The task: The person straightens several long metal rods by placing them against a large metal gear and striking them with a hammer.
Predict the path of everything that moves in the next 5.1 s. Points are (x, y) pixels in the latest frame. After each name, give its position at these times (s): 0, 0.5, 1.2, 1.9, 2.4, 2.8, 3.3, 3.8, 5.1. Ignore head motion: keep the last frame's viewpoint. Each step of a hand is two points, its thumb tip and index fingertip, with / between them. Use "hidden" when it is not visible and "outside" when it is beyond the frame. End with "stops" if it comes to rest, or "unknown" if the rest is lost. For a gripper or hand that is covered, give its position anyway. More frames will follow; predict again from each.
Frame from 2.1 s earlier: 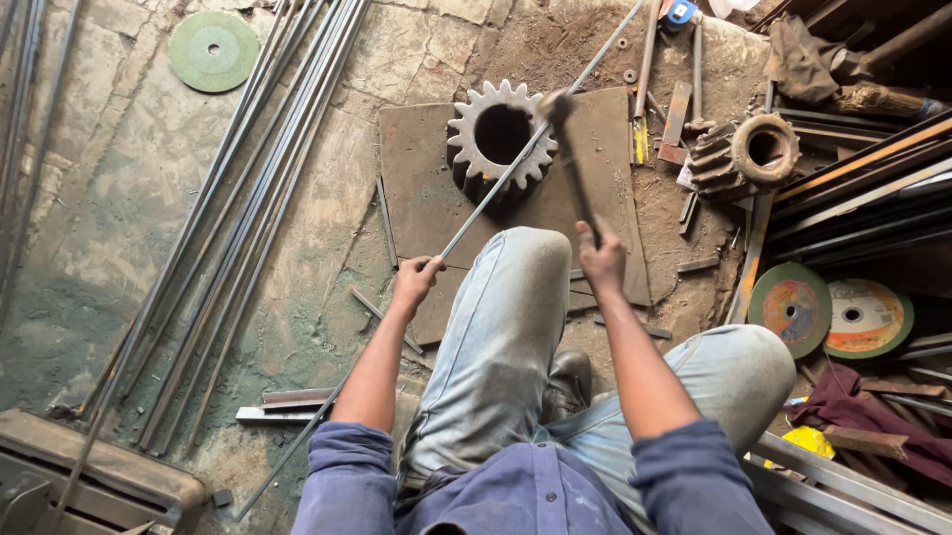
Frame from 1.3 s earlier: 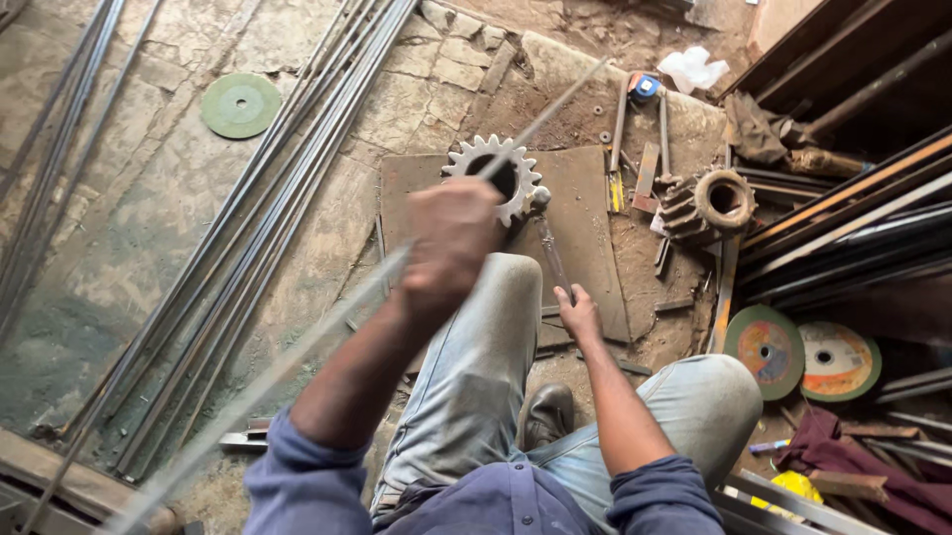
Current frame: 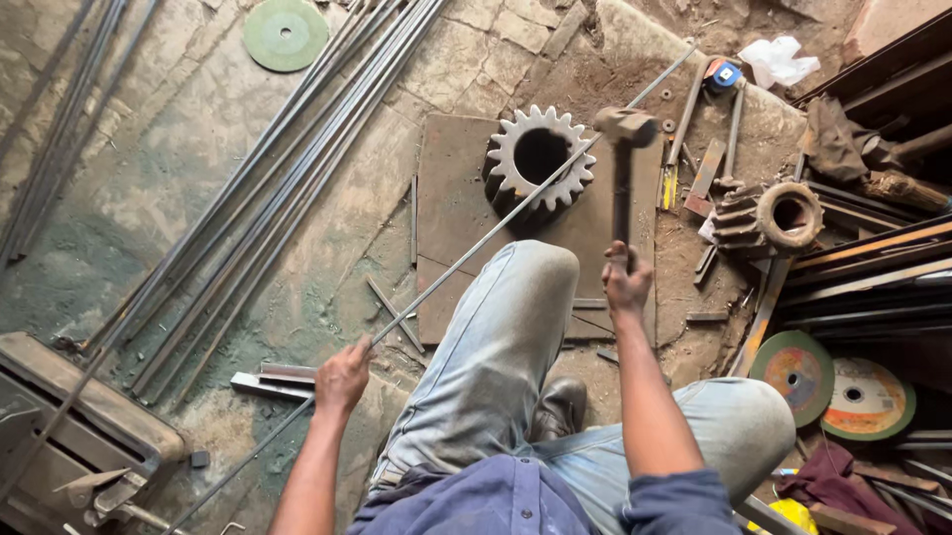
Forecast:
hammer: (622, 190) (612, 184) (654, 149) (641, 154) (686, 102) (607, 203) (606, 244) (602, 262) (589, 243)
long thin metal rod: (424, 294) (388, 332) (402, 334) (399, 343) (397, 338) (464, 255) (576, 115) (593, 121) (814, 133)
left hand: (372, 351)/(370, 336) (316, 407)/(315, 394) (269, 472)/(251, 488) (267, 483)/(244, 524) (238, 510)/(271, 470) unknown
right hand: (616, 244)/(606, 260) (609, 234)/(608, 250) (633, 213)/(624, 216) (629, 207)/(621, 217) (658, 177)/(643, 181) (612, 244)/(608, 264) (611, 283)/(614, 291) (591, 290)/(600, 299) (581, 298)/(590, 312)

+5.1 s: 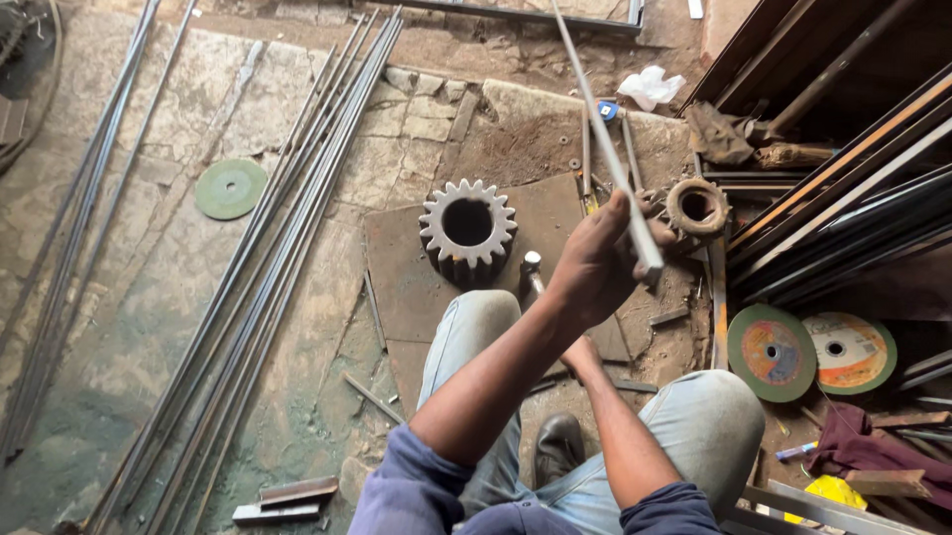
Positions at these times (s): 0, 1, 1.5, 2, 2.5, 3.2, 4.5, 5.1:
hammer: (537, 282) (546, 305) (551, 310) (563, 256) (531, 248) (533, 263) stops
long thin metal rod: (607, 146) (476, 207) (480, 255) (465, 296) (458, 316) (441, 290) (286, 310) (406, 304)
left hand: (609, 197)/(640, 211) (430, 372)/(427, 377) (420, 388)/(414, 404) (456, 310)/(454, 308) (448, 333)/(447, 333) (424, 318)/(422, 327) (227, 365)/(247, 351) (392, 317)/(410, 315)
right hand: (548, 334)/(564, 344) (553, 338)/(562, 341) (558, 342)/(566, 347) (571, 304)/(568, 311) (540, 291)/(542, 284) (545, 300)/(551, 298) stops

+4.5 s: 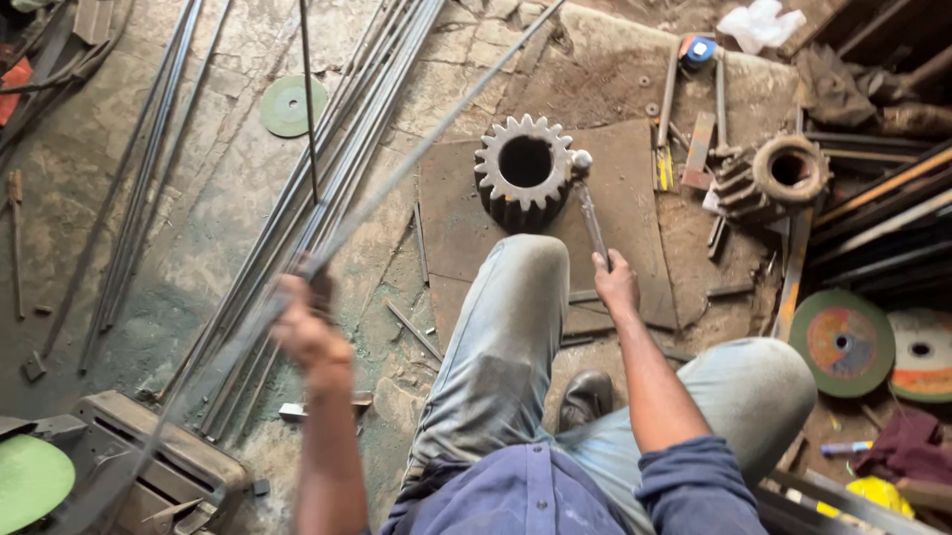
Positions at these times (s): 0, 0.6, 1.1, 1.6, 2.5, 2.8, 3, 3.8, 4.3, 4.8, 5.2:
hammer: (591, 214) (592, 221) (595, 223) (591, 222) (585, 192) (588, 204) (591, 209) (600, 218) (603, 225) (621, 219) (596, 186)
long thin metal rod: (339, 238) (457, 245) (440, 268) (491, 209) (681, 206) (705, 192) (708, 183) (517, 201) (517, 219) (502, 247) (480, 278)
left hand: (281, 285)/(300, 274) (442, 256)/(459, 257) (378, 361)/(370, 368) (447, 295)/(448, 288) (664, 180)/(698, 157) (679, 137)/(722, 168) (675, 128)/(726, 168) (429, 350)/(427, 349) (493, 251)/(491, 253) (485, 267)/(481, 263) (456, 310)/(453, 305)
right hand: (596, 255)/(604, 254) (599, 259)/(607, 256) (599, 261)/(608, 257) (597, 262)/(609, 257) (597, 268)/(611, 235) (595, 268)/(614, 241) (596, 267)/(614, 243) (605, 258)/(614, 257) (608, 267)/(620, 262) (621, 252)/(614, 264) (600, 234)/(608, 233)

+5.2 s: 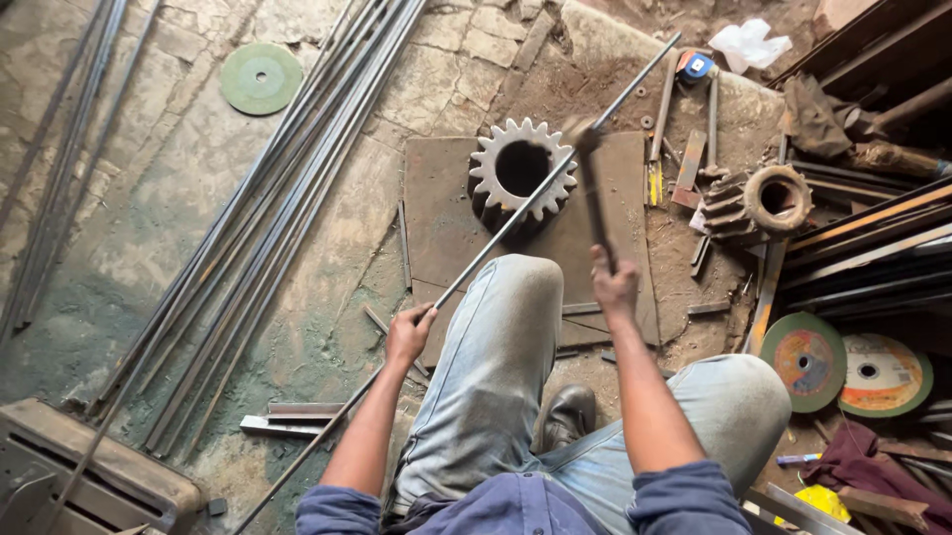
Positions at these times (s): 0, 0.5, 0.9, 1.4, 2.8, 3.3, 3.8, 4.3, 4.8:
hammer: (592, 196) (583, 243) (593, 276) (582, 251) (579, 213) (585, 247) (592, 241) (591, 241) (583, 233)
long thin metal rod: (461, 278) (423, 258) (491, 282) (380, 283) (411, 315) (542, 151) (564, 131) (774, 146) (848, 136)
left hand: (434, 311)/(430, 304) (422, 255)/(421, 257) (564, 201)/(560, 193) (449, 232)/(447, 237) (316, 431)/(317, 432) (457, 259)/(456, 239) (455, 277)/(442, 275) (746, 222)/(772, 245) (833, 183)/(865, 227)
right hand: (592, 246)/(598, 244) (583, 273)/(591, 275) (584, 274)/(589, 274) (582, 270)/(578, 289) (587, 242)/(594, 255) (586, 272)/(589, 286) (584, 267)/(586, 280) (580, 273)/(596, 266) (566, 287)/(583, 263)

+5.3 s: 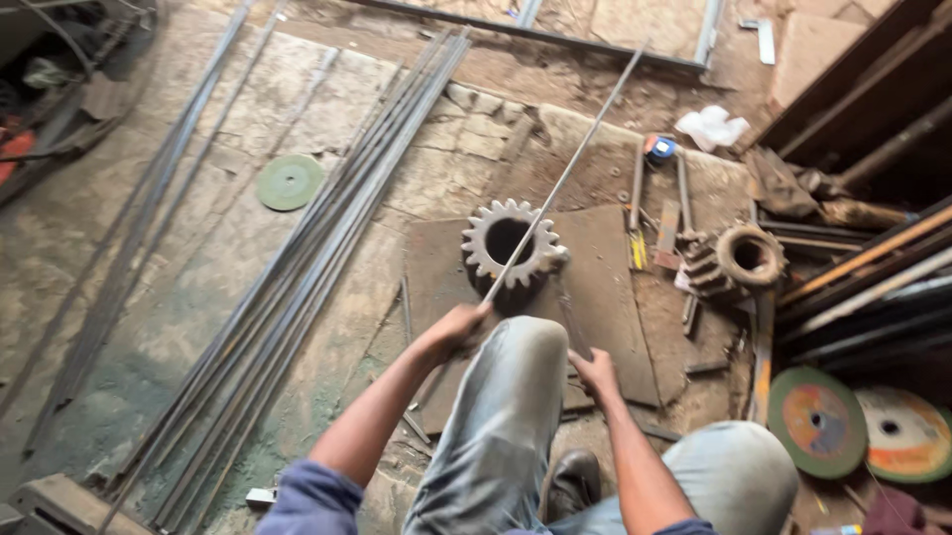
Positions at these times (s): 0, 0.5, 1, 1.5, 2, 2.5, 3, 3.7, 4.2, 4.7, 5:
hammer: (564, 305) (571, 332) (571, 332) (571, 332) (559, 333) (561, 334) (561, 314) (520, 270) (534, 276) (559, 292) (569, 298)
long thin metal rod: (533, 227) (515, 230) (529, 215) (511, 222) (429, 312) (421, 332) (446, 342) (444, 393) (429, 407) (529, 213) (532, 203)
left hand: (493, 304)/(482, 333) (398, 421)/(396, 425) (454, 340)/(441, 344) (449, 309)/(451, 316) (481, 308)/(500, 279) (500, 263)/(504, 254) (402, 421)/(406, 399) (376, 504)/(384, 477) outside (454, 349)/(450, 335) (454, 351)/(451, 345)
right hand: (565, 350)/(574, 363) (583, 328)/(604, 299) (860, 439)/(735, 258) (581, 310)/(601, 295) (563, 357)/(575, 345) (570, 364)/(567, 345) (572, 330)/(580, 312) (574, 298)/(576, 288) (572, 295)/(578, 289) (577, 320)/(584, 316) (580, 319)/(581, 325)

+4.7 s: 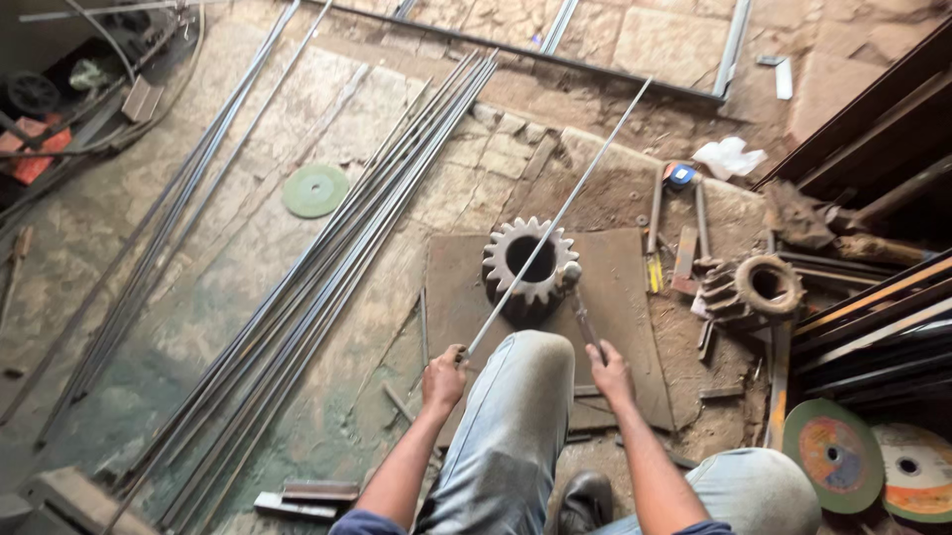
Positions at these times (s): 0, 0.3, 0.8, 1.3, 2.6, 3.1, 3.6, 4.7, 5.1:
hammer: (583, 315) (590, 320) (622, 351) (631, 349) (642, 345) (630, 326) (619, 310) (618, 343) (619, 343)
long thin metal rod: (547, 235) (552, 226) (532, 240) (535, 247) (608, 211) (734, 215) (734, 204) (561, 215) (543, 225)
left hand: (463, 365)/(460, 350) (463, 366)/(460, 360) (435, 394)/(433, 390) (435, 395)/(425, 389) (550, 335)/(565, 324) (733, 293)/(768, 254) (728, 262)/(763, 277) (446, 344)/(438, 349) (468, 352)/(454, 373)
right hand: (589, 345)/(595, 342) (592, 344)/(592, 350) (595, 355)/(605, 358) (609, 362)/(605, 334) (625, 363)/(627, 351) (619, 365)/(640, 360) (619, 365)/(634, 358) (630, 358)/(634, 354) (634, 354)/(638, 350)

